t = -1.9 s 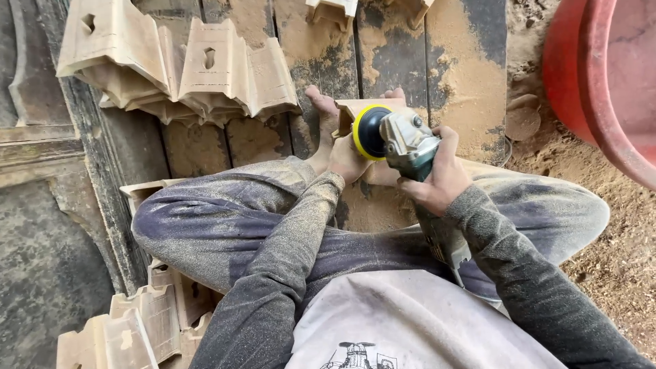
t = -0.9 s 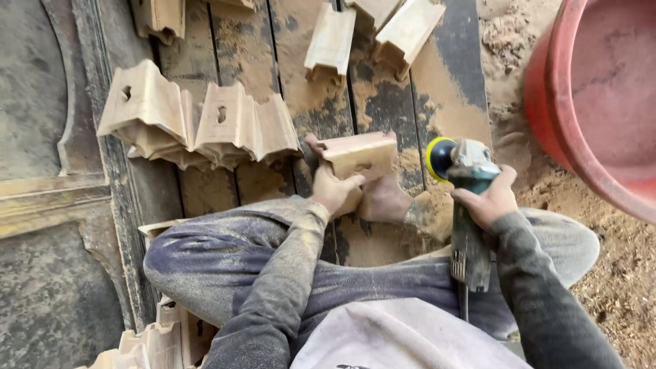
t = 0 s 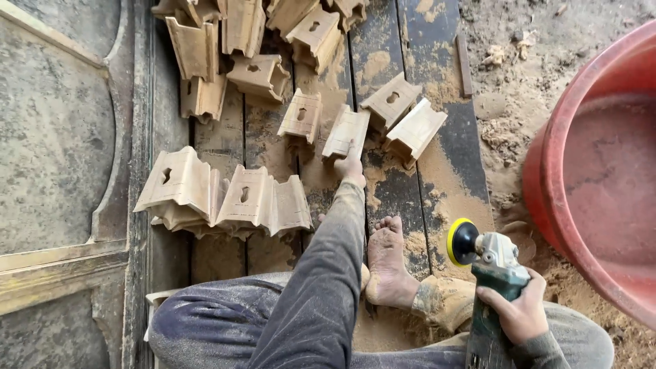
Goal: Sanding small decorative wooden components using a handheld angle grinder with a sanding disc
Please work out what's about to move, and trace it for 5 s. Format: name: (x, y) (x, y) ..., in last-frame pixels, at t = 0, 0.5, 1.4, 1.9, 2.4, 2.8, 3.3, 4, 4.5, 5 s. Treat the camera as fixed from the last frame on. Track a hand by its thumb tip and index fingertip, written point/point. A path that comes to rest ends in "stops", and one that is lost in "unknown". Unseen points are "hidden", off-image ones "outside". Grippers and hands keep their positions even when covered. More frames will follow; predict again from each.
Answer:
angle grinder with yellow sanding disc: (496, 290) (484, 300) (399, 279) (419, 280) (439, 285) (463, 282) (454, 288) (403, 294) (428, 289) (449, 284)
carved wooden block with keyhole: (346, 133) (379, 256) (354, 227) (352, 236) (364, 241) (366, 255) (371, 257) (355, 236) (359, 238) (369, 241)
left hand: (350, 140)/(343, 154) (364, 255)/(350, 234) (357, 264)/(357, 262) (372, 265)/(366, 257) (374, 263)/(363, 254) (370, 261)/(359, 248) (375, 266)/(357, 239) (372, 276)/(366, 270) (373, 269)/(367, 259) (375, 270)/(365, 256)
right hand: (482, 291)/(525, 270) (468, 302)/(511, 273) (384, 291)/(408, 250) (403, 289)/(432, 253) (420, 280)/(455, 254) (446, 273)/(487, 254) (435, 287)/(476, 257) (386, 303)/(416, 258) (411, 289)/(446, 256) (432, 282)/(469, 257)

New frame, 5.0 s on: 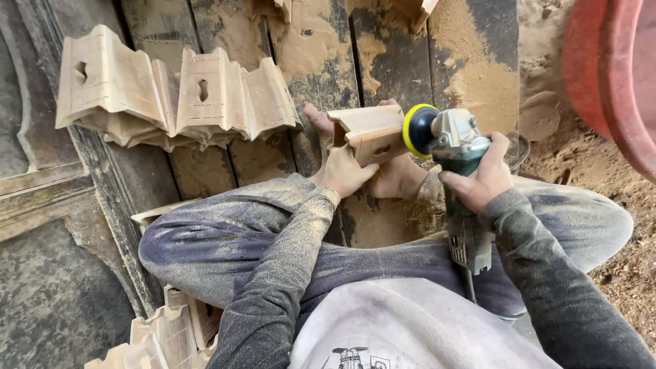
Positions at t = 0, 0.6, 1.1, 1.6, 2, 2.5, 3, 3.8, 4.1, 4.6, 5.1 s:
angle grinder with yellow sanding disc: (461, 172) (466, 182) (404, 195) (422, 186) (442, 183) (481, 168) (438, 177) (427, 186) (442, 179) (459, 167) (492, 183)
carved wooden block with keyhole: (369, 133) (369, 135) (357, 123) (354, 129) (363, 133) (368, 139) (355, 138) (354, 133) (361, 137) (367, 135) outside
left hand: (377, 165)/(365, 151) (371, 162)/(356, 132) (378, 159)/(364, 152) (373, 167)/(363, 158) (375, 166)/(366, 154) (355, 147)/(351, 131) (378, 168)/(362, 145) (374, 171)/(363, 165) (375, 170)/(368, 156) (372, 168)/(362, 156) outside
right hand: (442, 172)/(488, 139) (440, 182)/(491, 143) (384, 197)/(418, 150) (402, 191)/(443, 151) (426, 183)/(470, 150) (462, 168)/(513, 142) (415, 182)/(458, 141) (409, 194)/(448, 151) (426, 190)/(467, 150) (441, 172)/(485, 140) (474, 177)/(525, 154)

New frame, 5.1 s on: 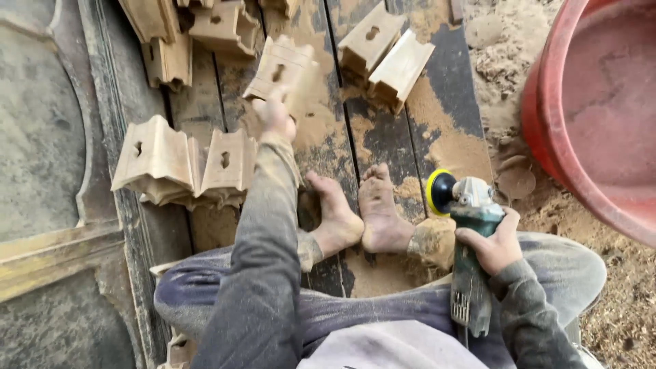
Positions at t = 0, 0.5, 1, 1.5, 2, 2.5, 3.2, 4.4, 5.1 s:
angle grinder with yellow sanding disc: (475, 234) (496, 241) (485, 237) (431, 233) (394, 237) (416, 233) (437, 224) (417, 228) (402, 231)
carved wooden block with keyhole: (281, 74) (269, 65) stops
carved wooden block with keyhole: (401, 69) (403, 60) (391, 159) (358, 196) (357, 183) (349, 186) (358, 188) (335, 197) (334, 184)
left hand: (292, 84)/(269, 88) (404, 83)/(387, 94) (378, 174)/(370, 141) (373, 219)/(362, 209) (367, 211)/(363, 215) (371, 218)/(364, 211) (371, 217)/(362, 208) (371, 214)/(354, 200) (370, 217)/(357, 210)
right hand: (457, 228)/(501, 208) (484, 238)/(517, 217) (478, 236)/(501, 209) (413, 233)/(444, 195) (394, 253)/(408, 201) (409, 246)/(431, 200) (419, 225)/(452, 194) (396, 229)/(429, 190) (393, 240)/(412, 195)

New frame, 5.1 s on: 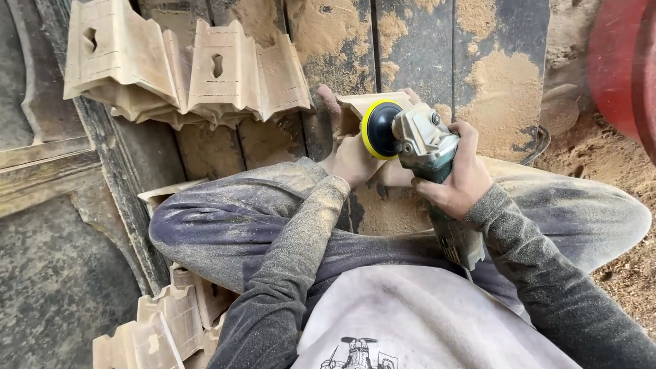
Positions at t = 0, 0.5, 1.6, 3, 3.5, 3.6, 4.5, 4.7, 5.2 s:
angle grinder with yellow sanding disc: (436, 172) (452, 166) (518, 171) (438, 176) (452, 170) (454, 168) (508, 176) (515, 175) (424, 182)
carved wooden block with keyhole: (361, 111) (366, 118) (386, 127) (360, 116) (368, 119) (369, 118) (382, 139) (372, 118) (357, 115)
left hand: (391, 151)/(375, 141) (389, 155)/(375, 144) (376, 138)/(372, 116) (383, 158)/(381, 152) (383, 151)/(377, 145) (383, 153)/(376, 148) (384, 163)/(385, 136) (362, 157)/(369, 134) (390, 158)/(384, 140)
right hand: (423, 182)/(455, 131) (437, 174)/(473, 129) (497, 170)/(554, 138) (419, 183)/(458, 138) (427, 171)/(472, 136) (429, 169)/(475, 134) (490, 170)/(550, 143) (492, 180)/(554, 147) (401, 186)/(442, 136)

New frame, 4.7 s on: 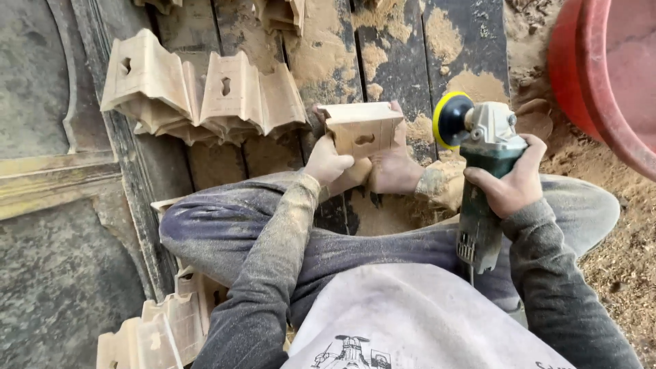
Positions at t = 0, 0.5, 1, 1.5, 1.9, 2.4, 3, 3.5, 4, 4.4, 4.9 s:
angle grinder with yellow sanding disc: (489, 169) (407, 178) (419, 172) (437, 169) (446, 165) (488, 168) (491, 162) (541, 155) (507, 152) (470, 153) (393, 171)
carved wooden block with keyhole: (360, 127) (347, 127) (354, 129) (361, 135) (368, 135) (371, 121) outside stops
carved wooden block with keyhole: outside outside outside outside outside outside outside outside (396, 126) (377, 136) (373, 125)
left hand: (353, 162)/(359, 143) (379, 164)/(373, 149) (380, 170)/(373, 162) (376, 163)/(371, 149) (374, 165)/(369, 151) (366, 132)/(361, 116) outside/(304, 29) outside (385, 116)/(378, 112) (377, 151)/(356, 128) (379, 162)/(369, 153)
right hand: (469, 174)/(519, 141) (387, 182)/(419, 137) (409, 189)/(437, 142) (417, 169)/(456, 135) (430, 175)/(467, 138) (472, 166)/(515, 143) (480, 162)/(516, 144) (525, 166)/(553, 148) (510, 146)/(521, 128) (457, 153)/(492, 115) (376, 178)/(400, 127)

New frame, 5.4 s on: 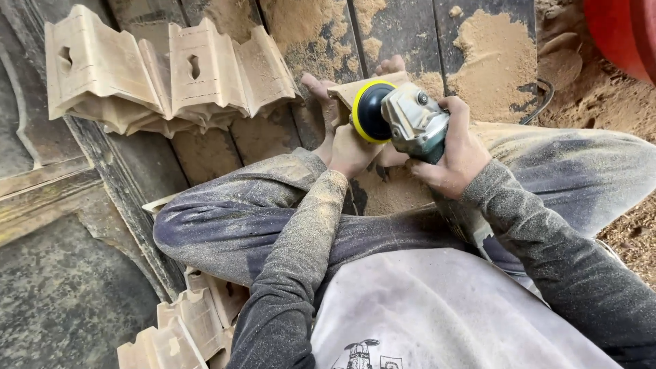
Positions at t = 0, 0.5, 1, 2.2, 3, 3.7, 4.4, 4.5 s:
angle grinder with yellow sanding disc: (427, 149) (456, 141) (495, 125) (426, 142) (453, 130) (518, 112) (460, 138) (444, 145)
carved wooden block with keyhole: (357, 95) (368, 105) (377, 108) (352, 96) (362, 102) (373, 102) (366, 109) (358, 110)
left hand: (380, 138)/(372, 141) (388, 139)/(380, 130) (389, 143)/(375, 130) (383, 133)/(375, 131) (383, 137)/(379, 124) (381, 140)/(371, 106) (382, 138)/(368, 123) (381, 139)/(372, 128)
right hand: (414, 160)/(446, 103) (438, 149)/(480, 99) (476, 127)/(527, 90) (404, 156)/(431, 97) (443, 148)/(477, 93) (499, 112)/(546, 85) (434, 148)/(479, 95) (419, 154)/(457, 99)

